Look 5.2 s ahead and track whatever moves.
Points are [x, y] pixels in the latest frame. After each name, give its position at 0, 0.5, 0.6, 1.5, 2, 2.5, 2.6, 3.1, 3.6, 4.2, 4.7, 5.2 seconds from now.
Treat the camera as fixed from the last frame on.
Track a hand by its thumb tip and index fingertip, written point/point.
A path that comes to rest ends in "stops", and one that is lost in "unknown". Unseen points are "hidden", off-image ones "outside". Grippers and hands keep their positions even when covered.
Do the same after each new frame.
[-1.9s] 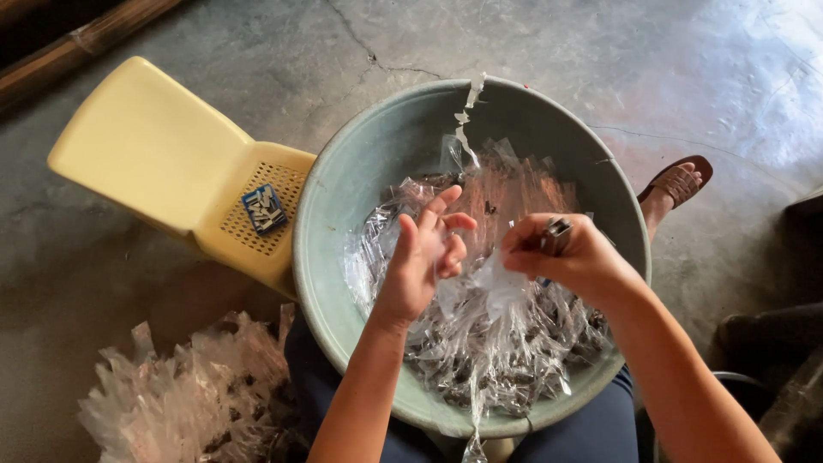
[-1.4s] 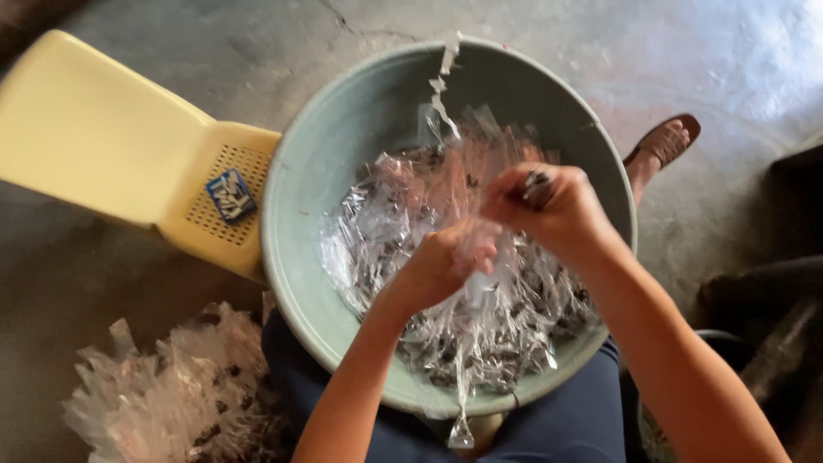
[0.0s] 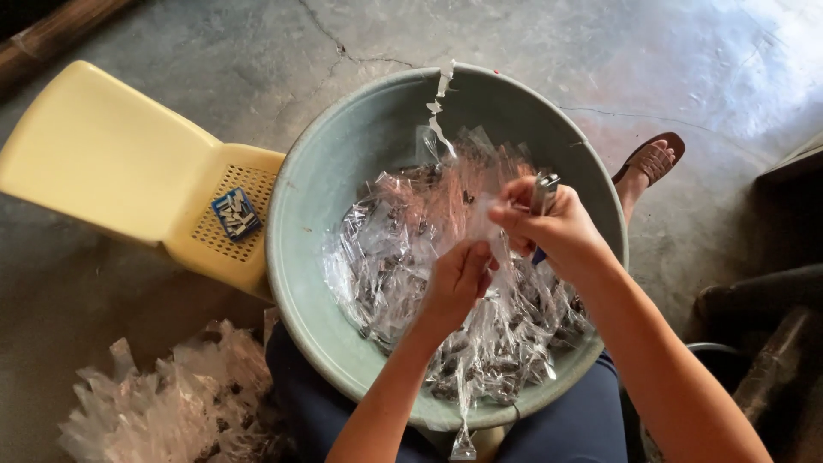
small blue and metal stapler: [543, 210] [492, 223] [487, 227] [535, 256] [534, 266] [539, 248] [544, 243] [528, 222] [547, 223] [627, 203] [600, 212] [552, 221]
bunch of clear plastic packets: [489, 238] [460, 257] [467, 265] hidden hidden hidden hidden hidden hidden hidden hidden hidden
bunch of clear plastic packets: hidden hidden hidden hidden hidden [450, 194] [484, 214] [476, 211] [492, 249] [552, 212] [545, 220] [496, 236]
left hand: [483, 247]/[495, 271] [470, 264]/[472, 280] [479, 269]/[481, 287] unknown
right hand: [493, 214]/[503, 207] [485, 176]/[461, 215] [478, 177]/[471, 221] [520, 266]/[526, 266] [519, 272]/[518, 268] [519, 249]/[517, 244] [517, 242]/[515, 235] [494, 210]/[490, 205] [507, 223]/[499, 203] [578, 209]/[582, 203] [557, 217]/[561, 213] [511, 222]/[508, 206]

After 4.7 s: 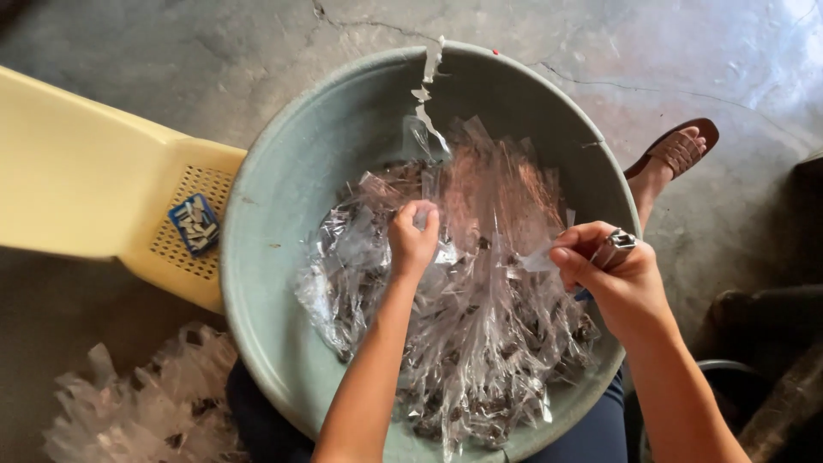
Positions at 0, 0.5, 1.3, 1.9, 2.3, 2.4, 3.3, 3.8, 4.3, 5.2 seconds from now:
small blue and metal stapler: [608, 255] [547, 274] [595, 274] [599, 263] [524, 262] [521, 272] [454, 325] [513, 268] [576, 243] [559, 257]
bunch of clear plastic packets: [540, 258] [477, 289] [512, 298] [500, 261] [466, 304] [460, 305] [443, 344] [380, 359] hidden hidden
left hand: [434, 212]/[434, 209] [482, 262]/[458, 243] [511, 338]/[524, 329] [346, 236]/[343, 237] [435, 271]/[448, 248] [450, 306]/[466, 296] [448, 348]/[455, 362] [337, 440]/[347, 420] outside [348, 271]/[343, 270]
right hand: [556, 256]/[560, 250] [496, 274]/[494, 249] [526, 277]/[533, 261] [539, 266]/[549, 264] [475, 282]/[471, 232] [475, 287]/[474, 270] [452, 255]/[435, 292] [518, 211]/[512, 254] [540, 233]/[550, 232] [521, 258]/[523, 260]

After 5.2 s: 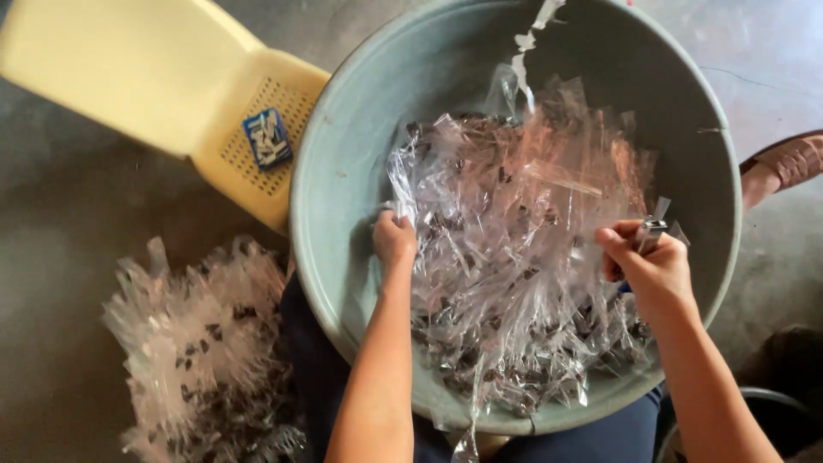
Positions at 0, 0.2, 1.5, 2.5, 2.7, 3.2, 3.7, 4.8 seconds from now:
small blue and metal stapler: [646, 242] [617, 245] [576, 278] [707, 268] [784, 262] [717, 245] [574, 265] [511, 260]
bunch of clear plastic packets: [401, 193] [445, 197] [499, 278] [572, 291] [622, 249] [590, 248] [493, 250] [488, 311]
left hand: [401, 217]/[396, 216] [448, 204]/[439, 203] [490, 282]/[452, 222] [512, 337]/[528, 341] [424, 255]/[423, 241] [396, 219]/[397, 218] [488, 247]/[467, 218] [498, 317]/[499, 339]
right hand: [601, 235]/[603, 238] [576, 241]/[579, 234] [518, 266]/[522, 255] [620, 260]/[630, 246] [685, 250]/[707, 238] [643, 247]/[655, 241] [519, 275]/[522, 243] [491, 205]/[490, 253]

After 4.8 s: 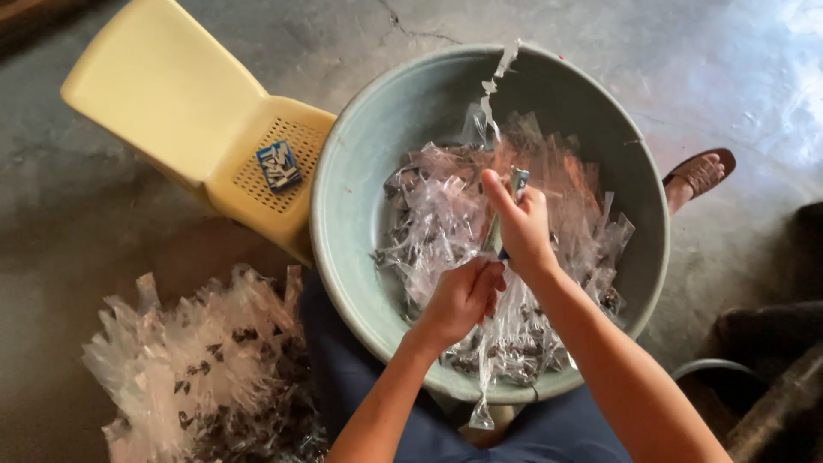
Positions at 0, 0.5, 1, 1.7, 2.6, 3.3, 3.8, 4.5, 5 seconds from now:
small blue and metal stapler: [503, 216] [534, 228] [511, 267] [580, 231] [578, 215] [553, 213] [679, 200] [578, 213] [567, 204]
bunch of clear plastic packets: [489, 264] [92, 365] hidden hidden hidden hidden hidden hidden hidden
bunch of clear plastic packets: hidden hidden hidden [527, 243] [519, 229] [498, 248] [573, 214] [528, 242] [504, 228]
left hand: [496, 271]/[498, 292] [132, 385]/[131, 399] [281, 231]/[270, 216] [482, 199]/[481, 189] [505, 253]/[519, 211] [512, 205]/[529, 222] [484, 227]/[503, 213] [480, 193]/[506, 219] [516, 241]/[523, 251]
right hand: [484, 173]/[486, 215] [527, 229]/[516, 232] [504, 263]/[494, 261] [544, 229]/[543, 228] [541, 209]/[530, 188] [517, 237]/[518, 217] [617, 200]/[626, 195] [537, 221]/[535, 197] [513, 220]/[523, 217]

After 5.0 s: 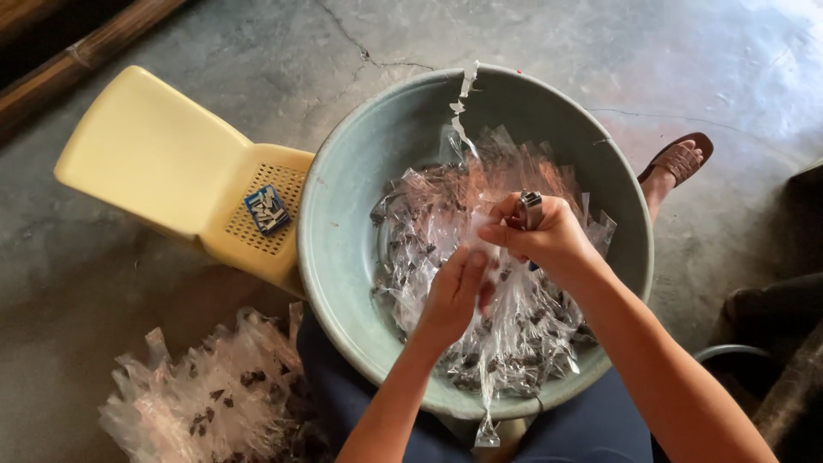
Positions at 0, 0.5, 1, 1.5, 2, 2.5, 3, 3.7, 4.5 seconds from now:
small blue and metal stapler: [530, 216] [496, 235] [524, 216] [518, 238] [295, 205] [205, 275] [191, 261] [467, 316] [495, 350]
bunch of clear plastic packets: [481, 244] [466, 265] [418, 298] [163, 419] [175, 417] [175, 417] [175, 417] hidden hidden
strip of staples: hidden hidden hidden hidden hidden [257, 205] [251, 205] [492, 270] hidden
left hand: [485, 258]/[497, 266] [463, 269]/[463, 288] [374, 362]/[378, 351] [203, 436]/[169, 444] [246, 250]/[271, 230] [174, 270]/[189, 258] [165, 249]/[207, 257] [479, 296]/[481, 284] [519, 316]/[532, 306]
right hand: [482, 237]/[491, 234] [482, 205]/[459, 224] [522, 170]/[523, 202] [505, 210]/[497, 237] [344, 210]/[340, 194] [257, 202]/[258, 204] [255, 208]/[257, 200] [498, 270]/[495, 266] [539, 299]/[530, 308]

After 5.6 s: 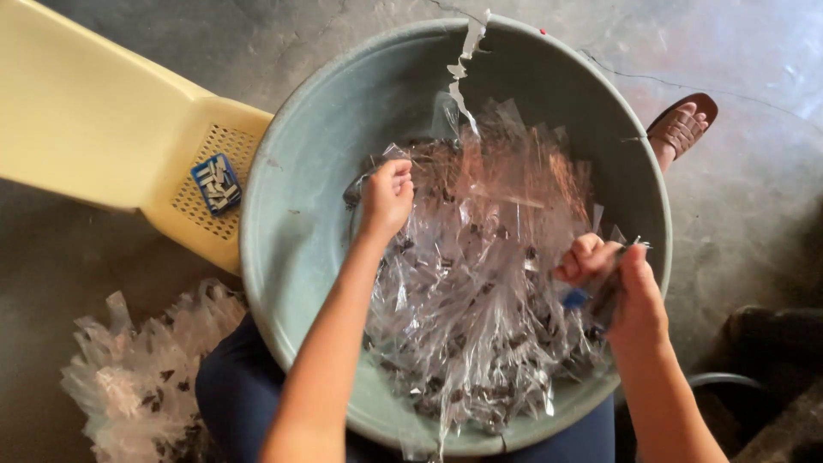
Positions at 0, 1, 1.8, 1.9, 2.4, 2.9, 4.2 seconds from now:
small blue and metal stapler: [602, 283] [510, 268] [486, 231] [483, 238] [553, 233] [570, 254] [530, 256]
bunch of clear plastic packets: [396, 161] [439, 271] [463, 253] [466, 250] [478, 241] [480, 263] [439, 270]
left hand: [409, 186]/[410, 167] [451, 264]/[451, 259] [413, 203]/[411, 195] [435, 220]/[417, 206] [415, 196]/[413, 191] [450, 223]/[433, 196] [408, 272]/[434, 247]
right hand: [630, 249]/[592, 270] [476, 290]/[476, 268] [481, 246]/[492, 236] [485, 256]/[492, 244] [517, 229]/[516, 221] [498, 254]/[504, 229] [468, 274]/[465, 256]

